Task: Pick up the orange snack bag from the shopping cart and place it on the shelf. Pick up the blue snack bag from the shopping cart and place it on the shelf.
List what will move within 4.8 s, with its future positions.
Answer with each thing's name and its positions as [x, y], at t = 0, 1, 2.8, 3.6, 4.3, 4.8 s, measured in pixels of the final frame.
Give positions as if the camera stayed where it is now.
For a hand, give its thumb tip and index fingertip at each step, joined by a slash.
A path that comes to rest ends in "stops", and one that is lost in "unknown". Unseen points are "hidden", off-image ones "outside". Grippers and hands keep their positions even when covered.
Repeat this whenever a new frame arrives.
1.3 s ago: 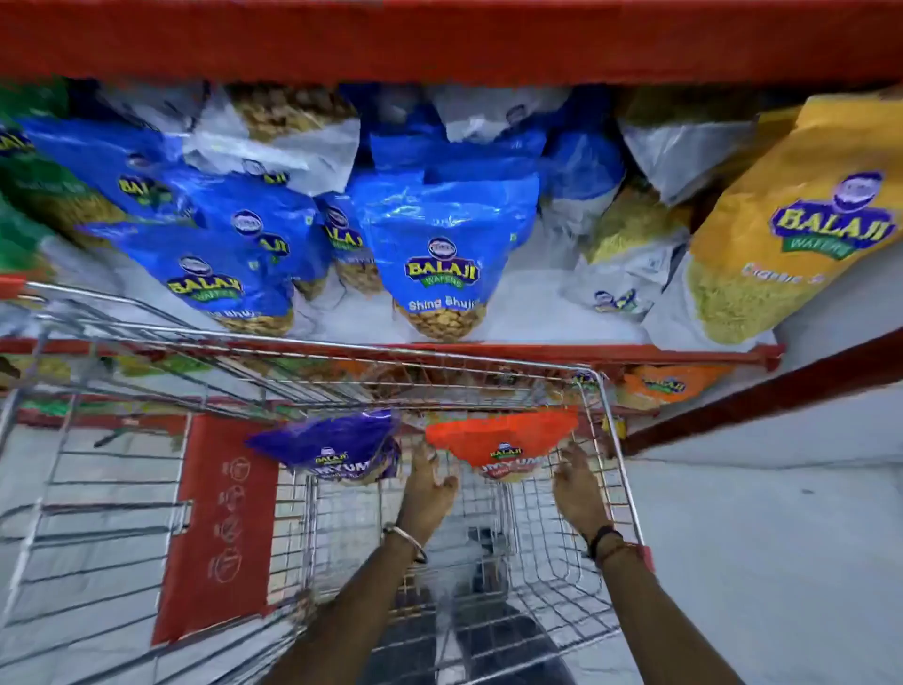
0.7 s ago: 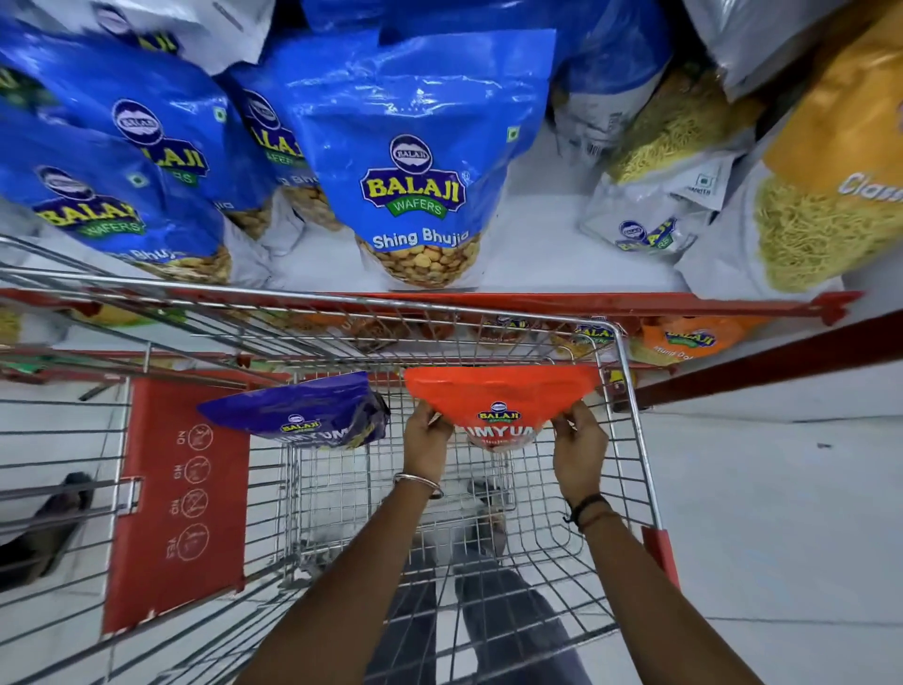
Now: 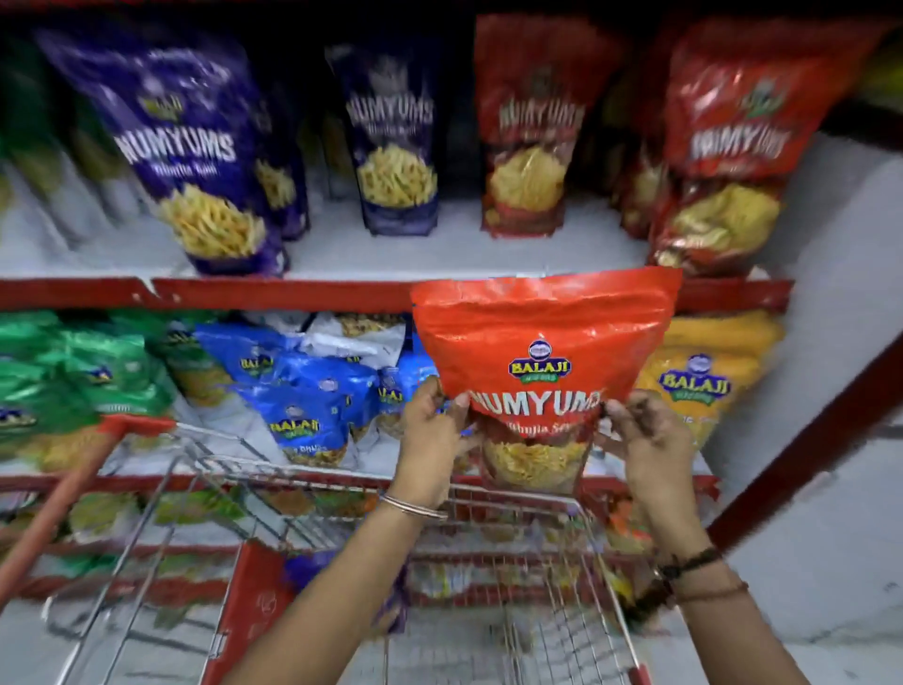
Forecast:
orange Numyums snack bag: [539, 379] [544, 148] hidden [563, 163] stops
dark blue Numyums snack bag: [346, 582] hidden [356, 586] [370, 502] [350, 141] [373, 164]
left hand: [467, 391]/[471, 375] [489, 155]/[485, 160] [322, 622]/[319, 600] [324, 512]/[329, 524] [271, 179]/[278, 169] [313, 149]/[325, 173]
right hand: [609, 400]/[609, 405] [600, 160]/[588, 158] [406, 603]/[401, 580] [423, 524]/[418, 531] [425, 169]/[408, 165] [426, 167]/[418, 171]

